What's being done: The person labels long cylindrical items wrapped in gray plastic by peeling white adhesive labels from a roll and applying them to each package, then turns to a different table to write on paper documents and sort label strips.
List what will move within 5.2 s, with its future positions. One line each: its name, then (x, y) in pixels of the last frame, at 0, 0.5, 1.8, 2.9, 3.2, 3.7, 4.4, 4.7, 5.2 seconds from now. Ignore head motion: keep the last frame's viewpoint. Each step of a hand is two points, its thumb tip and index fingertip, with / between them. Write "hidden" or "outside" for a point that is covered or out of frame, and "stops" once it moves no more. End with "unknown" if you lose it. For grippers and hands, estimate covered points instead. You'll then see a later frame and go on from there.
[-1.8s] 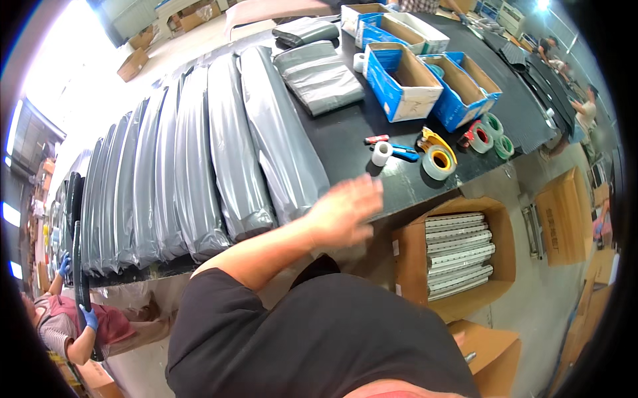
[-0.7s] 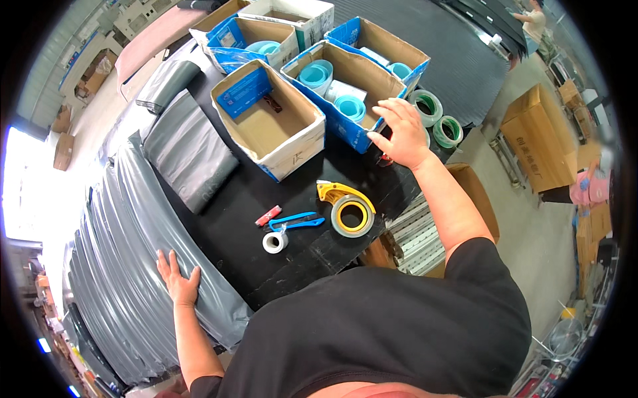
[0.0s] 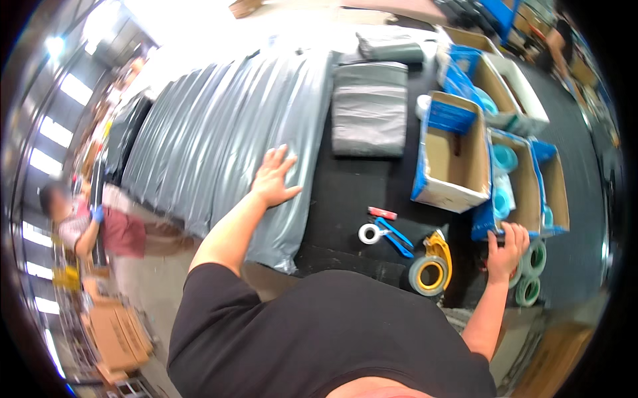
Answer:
left hand: (297, 189)/(293, 157) (293, 186)/(267, 157) (282, 191)/(258, 160) (281, 197)/(257, 166) (284, 200)/(261, 168) (286, 202)/(267, 168) (293, 179)/(269, 151) (294, 173)/(269, 145) (293, 170)/(269, 142)
right hand: (493, 234)/(505, 226) (475, 227)/(489, 219) (500, 219)/(505, 201) (506, 131)/(513, 118) (492, 132)/(496, 124) (501, 139)/(510, 136) (520, 210)/(525, 190) (466, 282)/(483, 267) (436, 290)/(462, 279)

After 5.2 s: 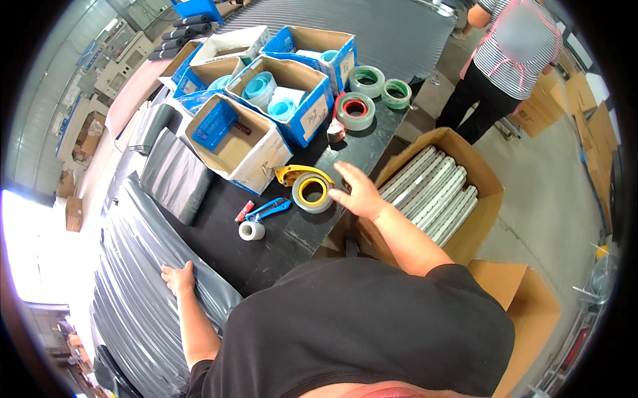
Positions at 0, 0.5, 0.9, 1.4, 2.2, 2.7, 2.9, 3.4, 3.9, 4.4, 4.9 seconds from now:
roll of white labels with blue backing: (287, 98) (287, 98) (287, 98) (258, 63) (216, 280) (176, 288) (186, 277) (196, 265) (207, 264) (222, 274) (244, 259)
white adhesive label: hidden hidden hidden hidden hidden hidden hidden hidden hidden (171, 275) (161, 263)
left hand: (188, 263)/(159, 268) (192, 266)/(163, 271) (194, 270)/(165, 273) (194, 265)/(166, 271) (199, 296)/(189, 280) (194, 302)/(181, 292) (214, 300)/(201, 293) (195, 281)/(202, 280) (215, 281)/(199, 266) (164, 270)/(176, 267) (175, 269)/(171, 261)
right hand: (332, 193)/(335, 163) (292, 91)/(295, 90) (293, 98)/(295, 98) (276, 55)/(270, 50) (214, 257)/(201, 236) (200, 287)/(199, 294) (210, 270)/(209, 272) (209, 269)/(206, 263) (214, 275)/(214, 263) (224, 271)/(228, 263) (251, 251)/(253, 246)

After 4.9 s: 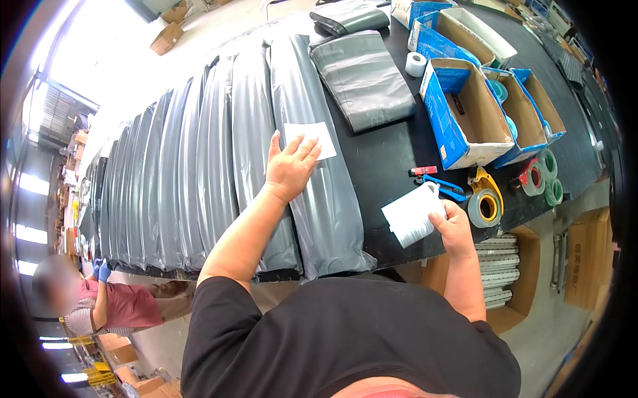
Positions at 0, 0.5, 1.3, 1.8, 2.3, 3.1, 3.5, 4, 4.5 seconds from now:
roll of white labels with blue backing: (413, 215) (403, 213) (339, 179) (338, 208) (350, 205) (384, 209) (368, 208) (362, 210) (344, 183)
white adhesive label: (310, 141) (312, 151) (306, 154) stops
white adhesive label: hidden hidden hidden hidden hidden (251, 128) (258, 153) (258, 148) (252, 158)
left hand: (311, 158)/(316, 147) (332, 182)/(321, 157) (321, 192)/(323, 193) (328, 226)/(324, 197) (338, 220)/(344, 200) (249, 146)/(254, 136) (257, 167)/(261, 157) (281, 157)/(274, 140) (294, 196)/(276, 168)
right hand: (430, 215)/(427, 210) (418, 209)/(415, 205) (365, 194)/(363, 175) (337, 227)/(345, 219) (345, 220)/(358, 220) (397, 204)/(400, 206) (380, 204)/(386, 206) (374, 204)/(378, 207) (363, 174)/(360, 178)

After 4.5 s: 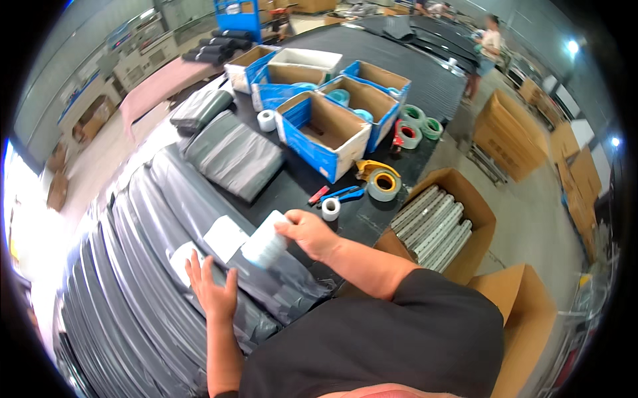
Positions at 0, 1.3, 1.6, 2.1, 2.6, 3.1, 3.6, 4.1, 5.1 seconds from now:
roll of white labels with blue backing: (267, 240) (220, 335) (242, 336) (246, 307) (259, 292) (259, 291) (252, 296) (223, 291) (228, 299)
white adhesive label: hidden hidden hidden (163, 300) (158, 287) (163, 284) (164, 283) (166, 288) (166, 288)
left hand: (237, 274)/(211, 259) (218, 344)/(176, 324) (242, 353)/(226, 336) (144, 288)/(159, 286) (169, 293)/(168, 282) (191, 303)/(176, 285) (185, 289)/(177, 277) (222, 322)/(208, 309) (210, 313)/(221, 310)
right hand: (277, 224)/(277, 229) (244, 345)/(237, 337) (256, 347)/(258, 338) (266, 313)/(266, 303) (280, 301)/(276, 293) (277, 302)/(274, 293) (269, 306)/(273, 294) (232, 285)/(229, 282) (252, 315)/(247, 301)

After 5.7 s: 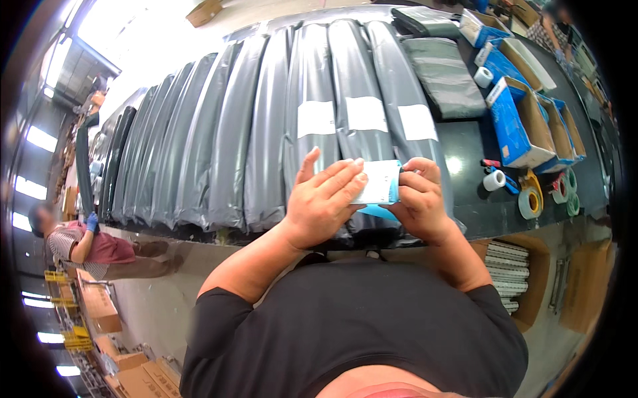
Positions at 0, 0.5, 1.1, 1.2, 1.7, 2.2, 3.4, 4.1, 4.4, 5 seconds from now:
roll of white labels with blue backing: (375, 183) (328, 192) (376, 191) (375, 189) (365, 182) (351, 164) (269, 170) (290, 170) (285, 170) (283, 162)
white adhesive label: hidden (274, 145) (269, 118) stops
left hand: (357, 202)/(360, 177) (266, 129)/(281, 138) (272, 133)/(276, 124) (273, 135)/(276, 126) (284, 149)/(283, 129) (289, 165)/(284, 145) (254, 182)/(261, 166) (232, 138)/(236, 131) (234, 144)/(237, 133) (254, 153)/(250, 133)
right hand: (383, 203)/(389, 192) (350, 208)/(355, 198) (391, 209)/(396, 191) (389, 207)/(393, 190) (379, 202)/(381, 189) (364, 180)/(363, 169) (270, 188)/(277, 181) (298, 186)/(304, 182) (294, 185)/(300, 182) (290, 176)/(292, 170)

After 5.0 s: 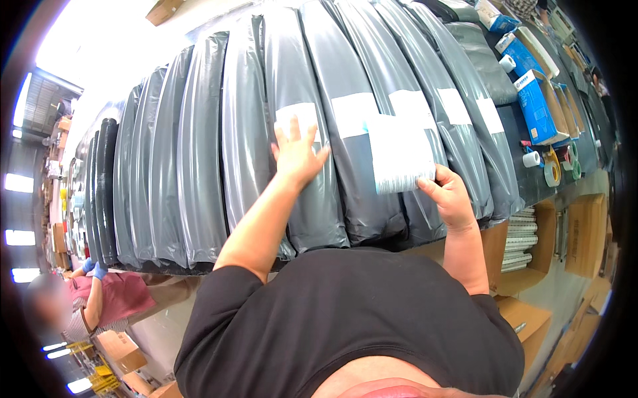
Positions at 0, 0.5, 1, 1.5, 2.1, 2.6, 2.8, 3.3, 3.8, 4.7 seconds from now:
roll of white labels with blue backing: (402, 164) (355, 152) (349, 179) (315, 186) (341, 185) (330, 181) (326, 170) (244, 177) (236, 196) (269, 202)
white adhesive label: hidden hidden hidden (222, 120) (235, 133) stops
left hand: (326, 151)/(312, 125) (332, 163)/(335, 161) (342, 208)/(337, 181) (212, 111)/(226, 112) (240, 146)/(245, 138) (260, 134)/(257, 118) (272, 172)/(258, 143) (219, 186)/(233, 181) (243, 222)/(229, 198) (191, 146)/(194, 138)
right hand: (420, 181)/(413, 173) (377, 171)/(372, 160) (356, 201)/(362, 191) (338, 202)/(345, 198) (362, 201)/(365, 199) (350, 199)/(350, 196) (343, 182)/(342, 176) (267, 200)/(261, 177) (247, 219)/(259, 211) (281, 218)/(286, 213)

